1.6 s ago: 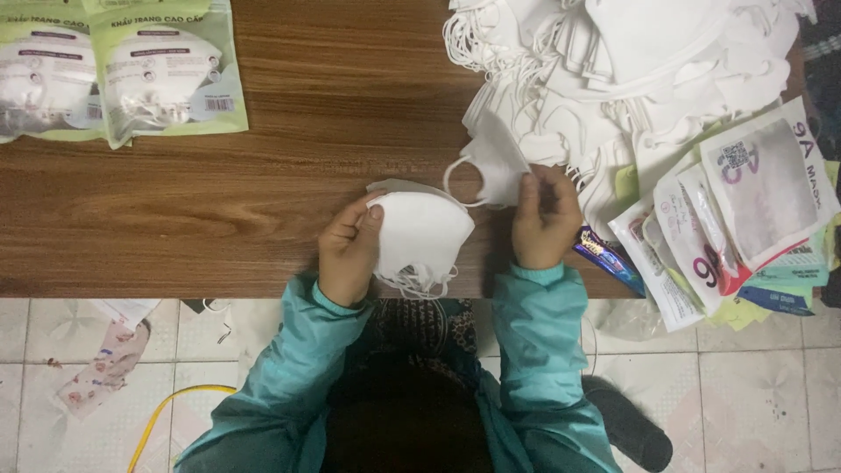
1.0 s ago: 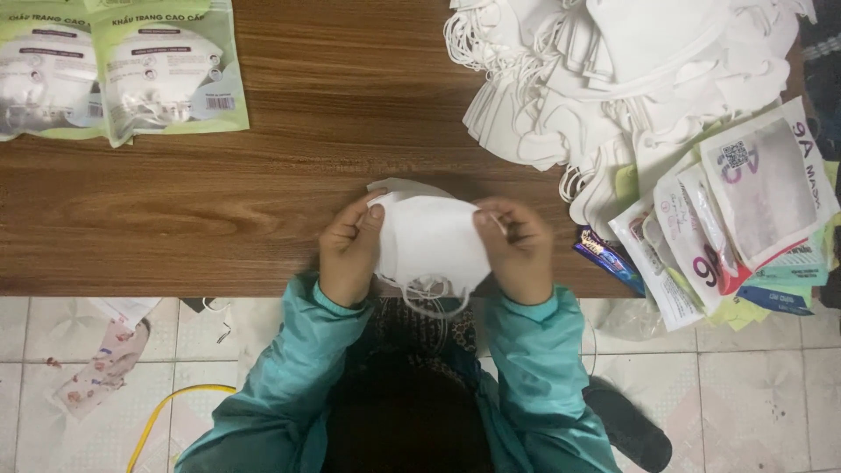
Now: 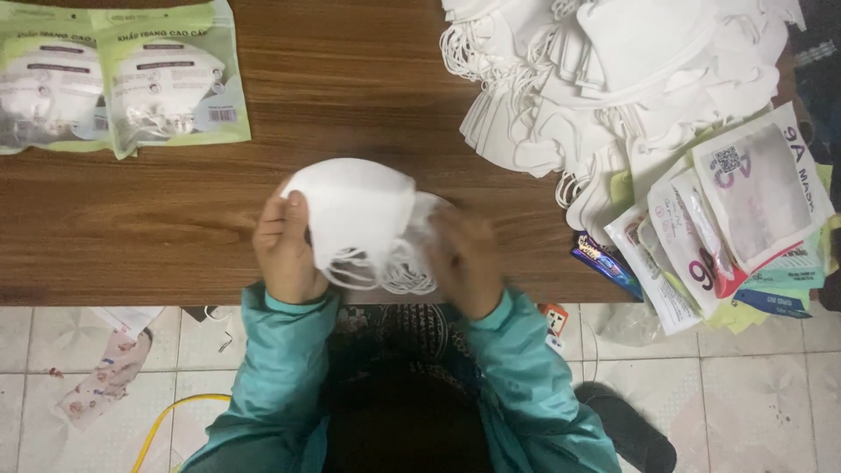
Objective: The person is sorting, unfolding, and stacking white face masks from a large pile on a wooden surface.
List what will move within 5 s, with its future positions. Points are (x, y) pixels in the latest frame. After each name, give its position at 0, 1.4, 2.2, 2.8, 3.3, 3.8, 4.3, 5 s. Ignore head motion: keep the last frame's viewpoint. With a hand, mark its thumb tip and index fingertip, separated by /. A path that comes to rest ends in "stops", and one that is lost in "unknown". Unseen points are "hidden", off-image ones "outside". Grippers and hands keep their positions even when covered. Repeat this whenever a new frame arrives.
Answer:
stack of white face masks: (348, 214) (394, 229) stops
small stack of white face masks: (420, 239) (471, 194) (522, 142) (519, 143) stops
left hand: (296, 193)/(295, 173) (347, 203)/(349, 186) (349, 204)/(352, 187) stops
right hand: (426, 235)/(424, 214) (482, 201)/(523, 163) (540, 151)/(575, 122) (539, 158)/(565, 140) (553, 155)/(575, 137) (556, 156)/(564, 149) (544, 157)/(559, 148) (555, 165)/(562, 161)

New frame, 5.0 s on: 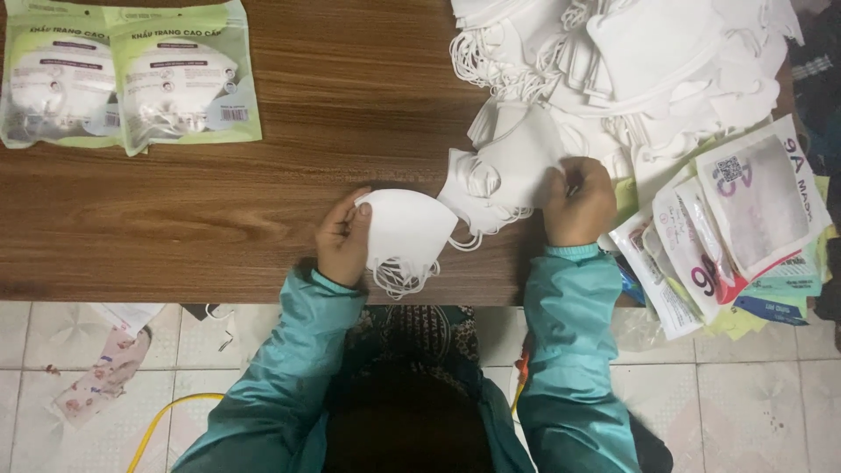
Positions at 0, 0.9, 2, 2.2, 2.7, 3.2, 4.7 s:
white face mask: hidden (518, 162) (497, 201) (446, 232) (414, 238) hidden hidden
white face mask: hidden hidden hidden (519, 162) (519, 162) (503, 173) (418, 232)
left hand: (363, 207)/(364, 190) (363, 207)/(365, 189) (366, 210)/(367, 193) (368, 210)/(370, 194) (375, 211)/(379, 195) stops
right hand: (556, 173)/(563, 169) (532, 173)/(562, 156) (525, 196)/(542, 182) (464, 225)/(473, 209) (431, 233)/(433, 219) (508, 189)/(524, 172) (442, 221)/(446, 219)

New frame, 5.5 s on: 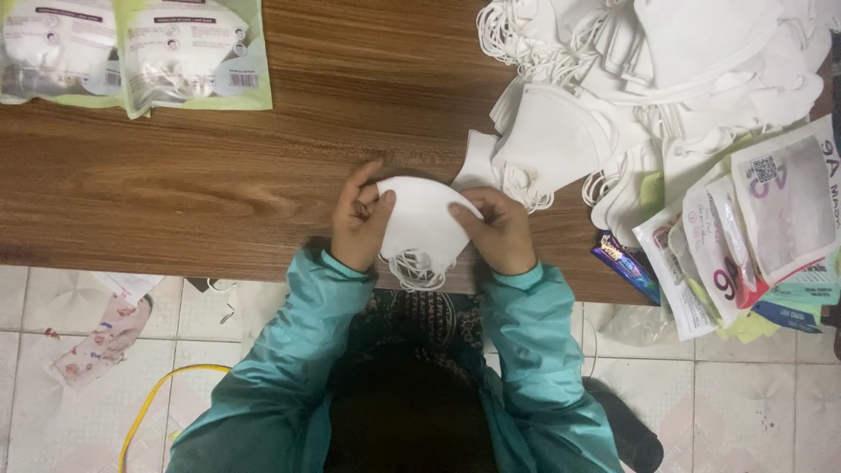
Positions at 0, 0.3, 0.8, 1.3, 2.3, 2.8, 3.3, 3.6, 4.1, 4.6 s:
white face mask: (552, 138) (548, 133) (542, 146) (433, 214) hidden hidden hidden hidden hidden hidden
white face mask: hidden hidden hidden (555, 137) (550, 135) (545, 140) (503, 187) (437, 215) (424, 214) hidden
left hand: (387, 195)/(375, 162) (389, 196)/(391, 178) (394, 199)/(402, 190) (383, 194)/(397, 184) (383, 193)/(390, 188) (385, 191)/(392, 185) (387, 191)/(392, 183) (387, 190)/(395, 184) (383, 192)/(397, 191) (371, 186)/(385, 181)
right hand: (449, 208)/(455, 198) (546, 156)/(585, 133) (582, 151)/(585, 147) (462, 198)/(469, 187) (566, 154)/(594, 134) (582, 146)/(595, 141) (558, 167)/(562, 165) (477, 191)/(479, 186) (461, 198)/(463, 194) (474, 213)/(484, 182)

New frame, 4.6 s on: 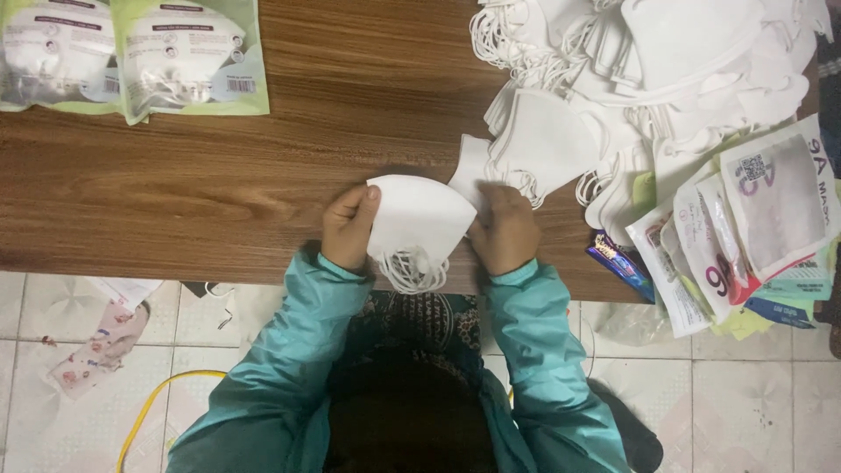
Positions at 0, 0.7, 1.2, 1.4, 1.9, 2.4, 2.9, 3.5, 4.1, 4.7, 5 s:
white face mask: (473, 168) (525, 155) (527, 147) (528, 148) (531, 151) (454, 216) (429, 222) (453, 212) (433, 226) hidden hidden
right hand: (470, 217)/(480, 188) (562, 160)/(562, 176) (543, 182)/(541, 165) (535, 169)/(566, 145) (558, 163)/(571, 160) (474, 208)/(490, 190) (446, 215)/(461, 198) (476, 203)/(490, 189) (445, 211)/(458, 189) (483, 192)/(500, 176) (538, 172)/(580, 141)

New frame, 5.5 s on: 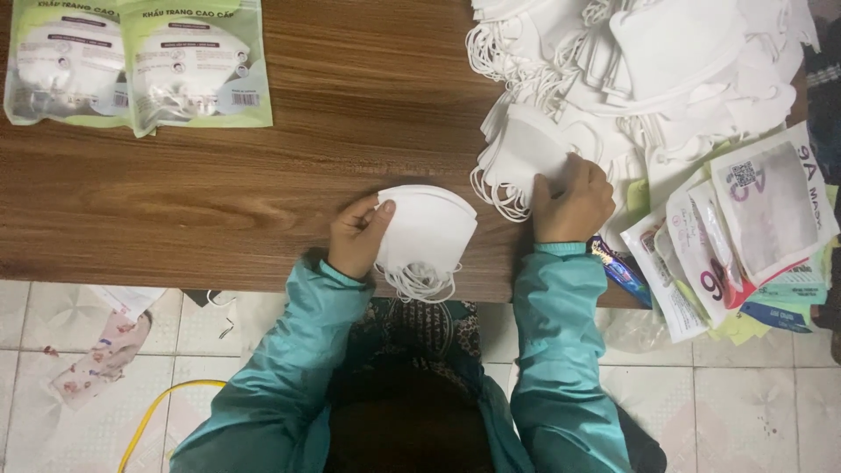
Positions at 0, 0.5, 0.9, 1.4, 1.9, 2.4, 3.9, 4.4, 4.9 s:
white face mask: (528, 154) (520, 168) (423, 226) (425, 229) hidden hidden hidden hidden hidden
white face mask: hidden hidden (530, 155) (530, 155) (525, 154) (521, 160) (425, 226) hidden hidden
right hand: (540, 179)/(569, 155) (544, 180)/(562, 173) (445, 225)/(453, 215) (440, 224)/(451, 207) (527, 187)/(568, 151) (546, 179)/(556, 169) (466, 206)/(471, 193) (530, 183)/(568, 152) (550, 175)/(563, 170)

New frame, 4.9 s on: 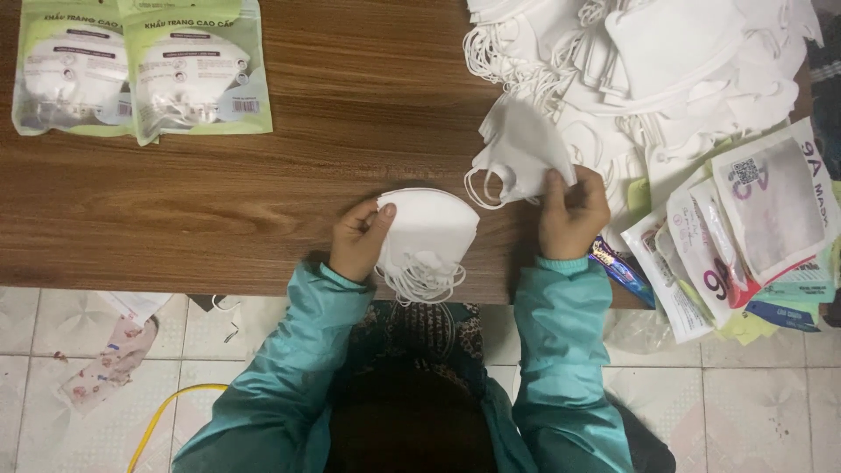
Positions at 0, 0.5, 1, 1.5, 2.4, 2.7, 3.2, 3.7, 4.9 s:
stack of white face masks: (426, 236) (425, 235) (422, 231) (425, 227) (523, 161) (517, 164) (509, 169) stops
white face mask: (526, 151) (429, 221) (423, 216) (427, 214) (527, 147) (519, 148) (434, 168) (401, 232) (416, 242)
left hand: (388, 208)/(393, 206) (387, 212)/(392, 203) (388, 210)/(371, 203) (388, 211)/(374, 203) (527, 143)/(518, 101) (513, 129)/(515, 124) (407, 152)/(413, 152) (378, 219)/(377, 211) (378, 222)/(383, 203)
right hand: (551, 175)/(564, 170) (466, 216)/(472, 207) (462, 216)/(466, 201) (464, 217)/(468, 204) (551, 164)/(556, 158) (546, 160)/(549, 154) (520, 172)/(565, 137) (520, 178)/(558, 149) (531, 174)/(541, 160)

